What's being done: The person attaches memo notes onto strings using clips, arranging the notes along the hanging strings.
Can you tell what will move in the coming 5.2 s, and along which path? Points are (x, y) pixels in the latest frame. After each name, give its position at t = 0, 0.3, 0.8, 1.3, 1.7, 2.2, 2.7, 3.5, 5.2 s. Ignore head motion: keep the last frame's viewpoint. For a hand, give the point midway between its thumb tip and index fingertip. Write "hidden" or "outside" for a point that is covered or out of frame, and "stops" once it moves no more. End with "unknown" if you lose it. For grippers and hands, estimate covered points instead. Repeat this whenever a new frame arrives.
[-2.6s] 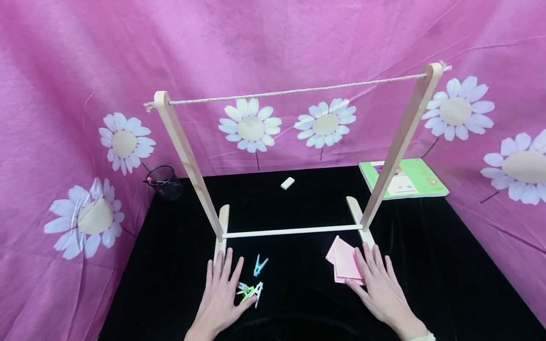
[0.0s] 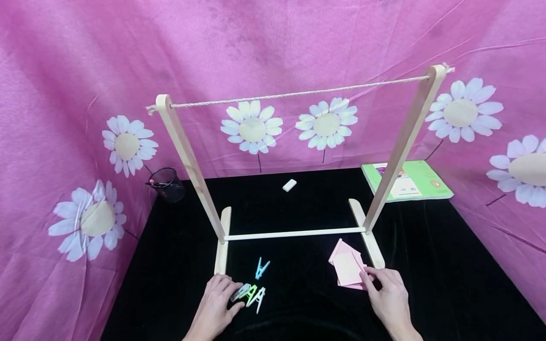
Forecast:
gray clothespin: (241, 292) (241, 289) (241, 283) (240, 283) (238, 288) (243, 286) (235, 285) (232, 288) (263, 227)
pink memo note: (349, 268) (348, 269) (347, 271) (345, 272) (345, 272) (346, 273) (345, 272) (347, 273) (320, 256)
left hand: (247, 300) (246, 296) (246, 289) (244, 291) (243, 291) (249, 289) (245, 288) (243, 291) (267, 228)
right hand: (372, 276) (371, 277) (370, 279) (368, 280) (368, 281) (370, 282) (369, 282) (371, 282) (341, 260)

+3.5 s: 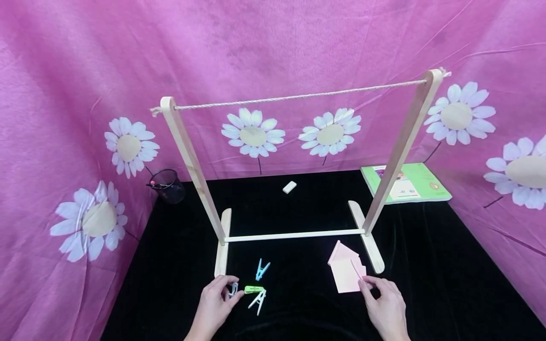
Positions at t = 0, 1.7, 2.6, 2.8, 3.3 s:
gray clothespin: (233, 289) (265, 227) (213, 134) (193, 97) hidden
pink memo note: (347, 275) (321, 257) (269, 211) (260, 198) hidden
left hand: (244, 292) (269, 228) (217, 127) (196, 87) unknown
right hand: (371, 284) (341, 261) (293, 215) (283, 202) unknown

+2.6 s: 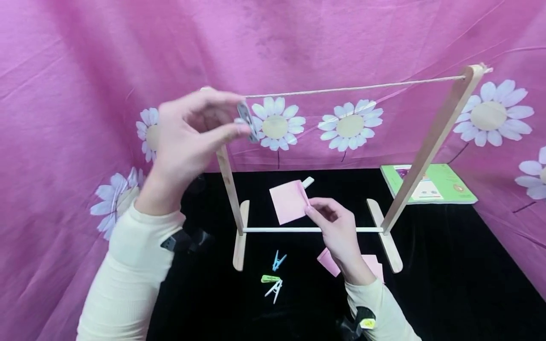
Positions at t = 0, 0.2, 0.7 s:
gray clothespin: (247, 121) (231, 85) hidden
pink memo note: (289, 202) (282, 188) hidden
left hand: (251, 115) (235, 76) unknown
right hand: (313, 207) (305, 193) unknown

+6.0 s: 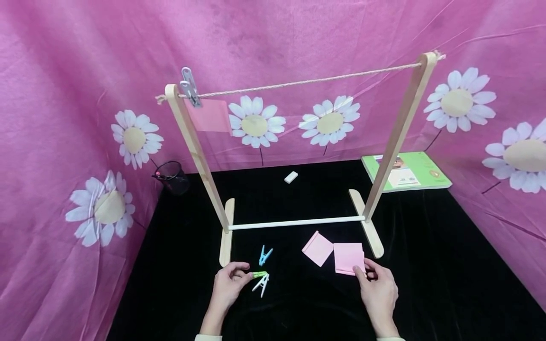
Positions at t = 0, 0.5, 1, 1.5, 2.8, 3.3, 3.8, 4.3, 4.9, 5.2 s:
green clothespin: (258, 275) (258, 276) (257, 277) (250, 266) (256, 272) (255, 272) (254, 269) (245, 237) (232, 177) (226, 129)
pink memo note: (349, 257) (350, 260) (354, 256) (356, 255) (356, 256) (356, 256) (358, 255) (356, 255) (333, 235) (319, 219)
left hand: (254, 275) (256, 279) (257, 279) (251, 268) (261, 273) (262, 276) (260, 272) (249, 239) (235, 178) (228, 125)
right hand: (368, 266) (370, 268) (374, 269) (376, 269) (376, 270) (376, 270) (377, 270) (377, 269) (353, 246) (339, 230)

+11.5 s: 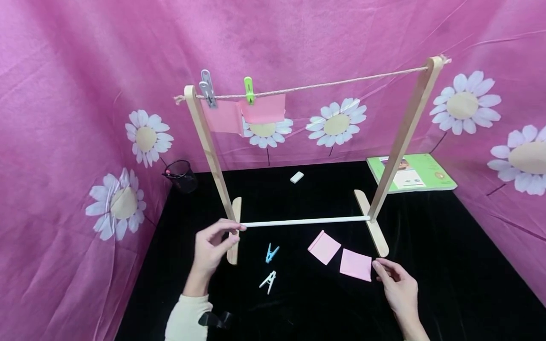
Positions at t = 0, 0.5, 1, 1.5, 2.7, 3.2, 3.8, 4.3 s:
blue clothespin: (270, 253) (270, 253) (272, 251) (274, 251) (272, 249) (276, 236) (293, 146) (296, 80)
pink memo note: (356, 264) (356, 264) (356, 265) (355, 264) (356, 268) (366, 263) (346, 228) (330, 194)
left hand: (243, 232) (277, 244) (280, 247) (281, 252) (278, 247) (284, 233) (296, 147) (299, 67)
right hand: (385, 263) (384, 270) (382, 272) (379, 273) (378, 275) (388, 273) (369, 228) (354, 192)

